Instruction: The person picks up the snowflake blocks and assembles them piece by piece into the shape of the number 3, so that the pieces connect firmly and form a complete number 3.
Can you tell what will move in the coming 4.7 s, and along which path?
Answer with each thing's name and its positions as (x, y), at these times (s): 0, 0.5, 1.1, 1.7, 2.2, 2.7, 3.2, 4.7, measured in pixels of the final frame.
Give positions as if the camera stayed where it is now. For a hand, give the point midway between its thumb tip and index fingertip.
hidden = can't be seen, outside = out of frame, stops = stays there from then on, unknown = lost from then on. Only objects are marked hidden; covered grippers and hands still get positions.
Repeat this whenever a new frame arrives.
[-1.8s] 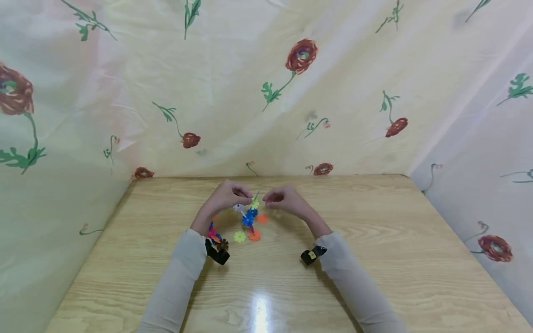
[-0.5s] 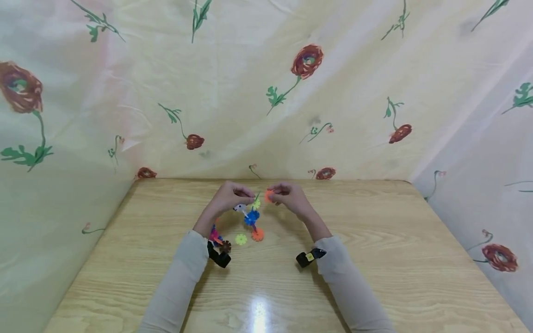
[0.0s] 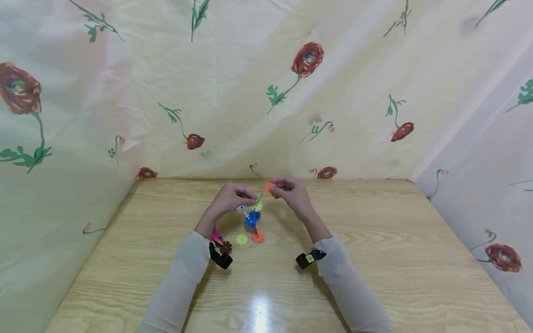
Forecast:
orange snowflake block: (271, 189) (270, 190) (270, 193) (269, 195) (268, 192) (267, 193) (266, 192) (254, 182)
left hand: (265, 201) (268, 203) (270, 203) (270, 205) (270, 201) (275, 200) (274, 198) (261, 187)
right hand: (278, 185) (277, 186) (277, 188) (276, 191) (276, 189) (275, 189) (274, 188) (269, 206)

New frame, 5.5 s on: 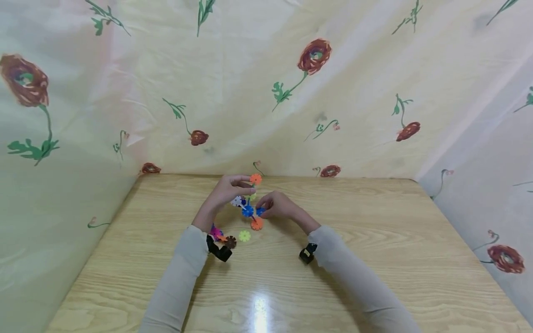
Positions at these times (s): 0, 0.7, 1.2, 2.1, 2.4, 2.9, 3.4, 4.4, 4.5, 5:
multicolored snowflake block assembly: (237, 203) (242, 206) (244, 208) (243, 209) stops
blue snowflake block: (261, 211) (275, 200) (274, 189) stops
left hand: (262, 184) (266, 187) (268, 188) (268, 189) stops
right hand: (267, 213) (282, 200) (282, 188) stops

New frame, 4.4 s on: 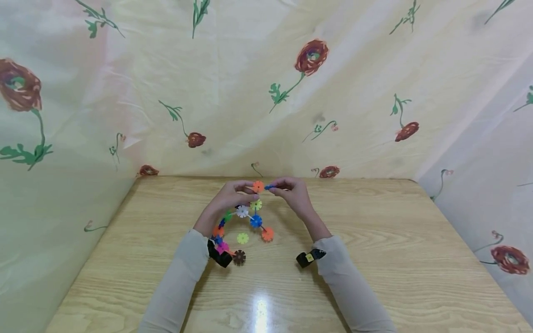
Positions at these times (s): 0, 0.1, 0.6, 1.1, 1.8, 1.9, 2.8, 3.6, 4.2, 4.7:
multicolored snowflake block assembly: (242, 213) (243, 213) (241, 215) (242, 215) (243, 217) (243, 217) (243, 217) (234, 211) (230, 208) (229, 209)
orange snowflake block: (258, 187) (258, 187) (259, 190) (262, 192) (263, 194) (263, 194) (261, 192) (249, 185) (239, 179) (240, 180)
blue snowflake block: (269, 187) (269, 187) (271, 187) (272, 190) (273, 191) (273, 191) (270, 188) (257, 181) (248, 175) (248, 177)
left hand: (266, 191) (266, 191) (267, 194) (269, 195) (270, 197) (270, 198) (270, 195) (259, 185) (251, 181) (251, 182)
right hand: (279, 187) (280, 187) (280, 186) (280, 189) (279, 190) (279, 190) (276, 187) (273, 188) (259, 228) (252, 239)

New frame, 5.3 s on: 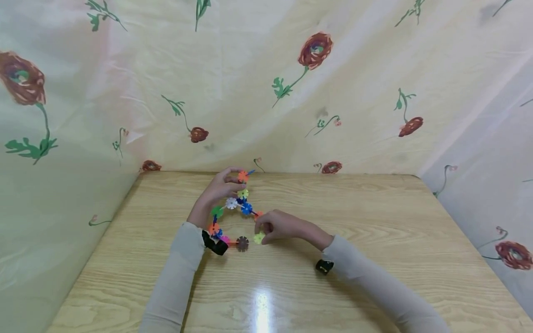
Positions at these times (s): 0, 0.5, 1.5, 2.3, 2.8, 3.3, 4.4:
multicolored snowflake block assembly: (232, 203) (235, 206) (250, 208) stops
orange snowflake block: (242, 176) (244, 177) (263, 181) (265, 182) stops
blue snowflake block: (251, 172) (252, 172) (272, 177) (272, 179) (275, 180) stops
yellow snowflake block: (259, 238) (271, 230) (283, 176) stops
left hand: (253, 177) (255, 179) (274, 182) (275, 182) stops
right hand: (268, 239) (280, 228) (292, 174) (291, 174) (293, 175) stops

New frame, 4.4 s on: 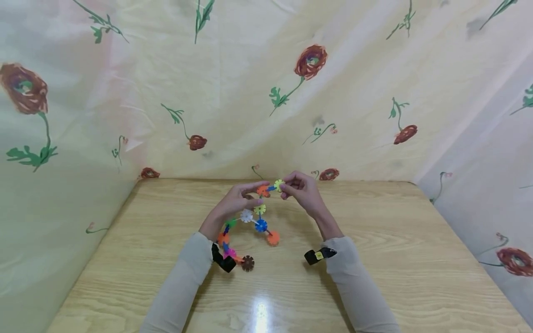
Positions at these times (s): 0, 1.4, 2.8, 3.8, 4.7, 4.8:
multicolored snowflake block assembly: (247, 216) (252, 219) (237, 228) (226, 227) (230, 229) (230, 229)
orange snowflake block: (263, 191) (263, 192) (250, 204) (234, 200) (240, 202) (241, 202)
yellow snowflake block: (279, 186) (277, 184) (263, 193) (247, 188) (254, 190) (255, 192)
dark navy snowflake block: (240, 207) (240, 207) (240, 207) (240, 207) (267, 203) (267, 199)
left hand: (275, 191) (276, 196) (269, 192) (252, 187) (259, 191) (260, 191)
right hand: (290, 185) (288, 182) (273, 192) (249, 209) (274, 204) (274, 199)

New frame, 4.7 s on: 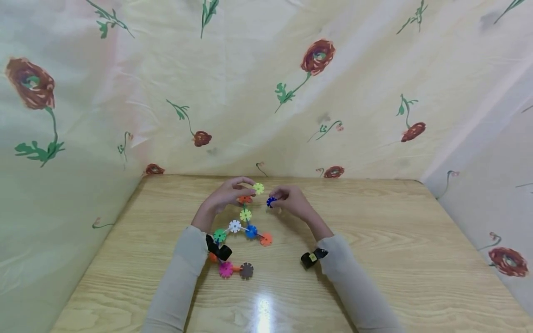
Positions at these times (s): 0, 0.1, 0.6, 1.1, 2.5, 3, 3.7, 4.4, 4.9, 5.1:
multicolored snowflake block assembly: (235, 226) (234, 226) (233, 225) (233, 226) (235, 225) (234, 225) (232, 228) (214, 222) (205, 218) (207, 218)
orange snowflake block: (245, 199) (245, 199) (244, 199) (246, 199) (249, 199) (248, 200) (246, 201) (228, 195) (218, 191) (218, 191)
yellow snowflake block: (258, 188) (259, 189) (259, 190) (260, 190) (263, 190) (263, 191) (260, 192) (241, 185) (230, 181) (231, 181)
dark navy snowflake block: (272, 201) (272, 196) (269, 192) (270, 193) (272, 193) (271, 193) (268, 194) (249, 189) (238, 183) (239, 183)
left hand: (264, 188) (264, 188) (264, 188) (265, 188) (269, 187) (269, 189) (265, 189) (247, 183) (237, 179) (236, 178)
right hand: (278, 201) (279, 197) (278, 192) (278, 193) (279, 194) (278, 194) (275, 195) (273, 201) (236, 238) (226, 241)

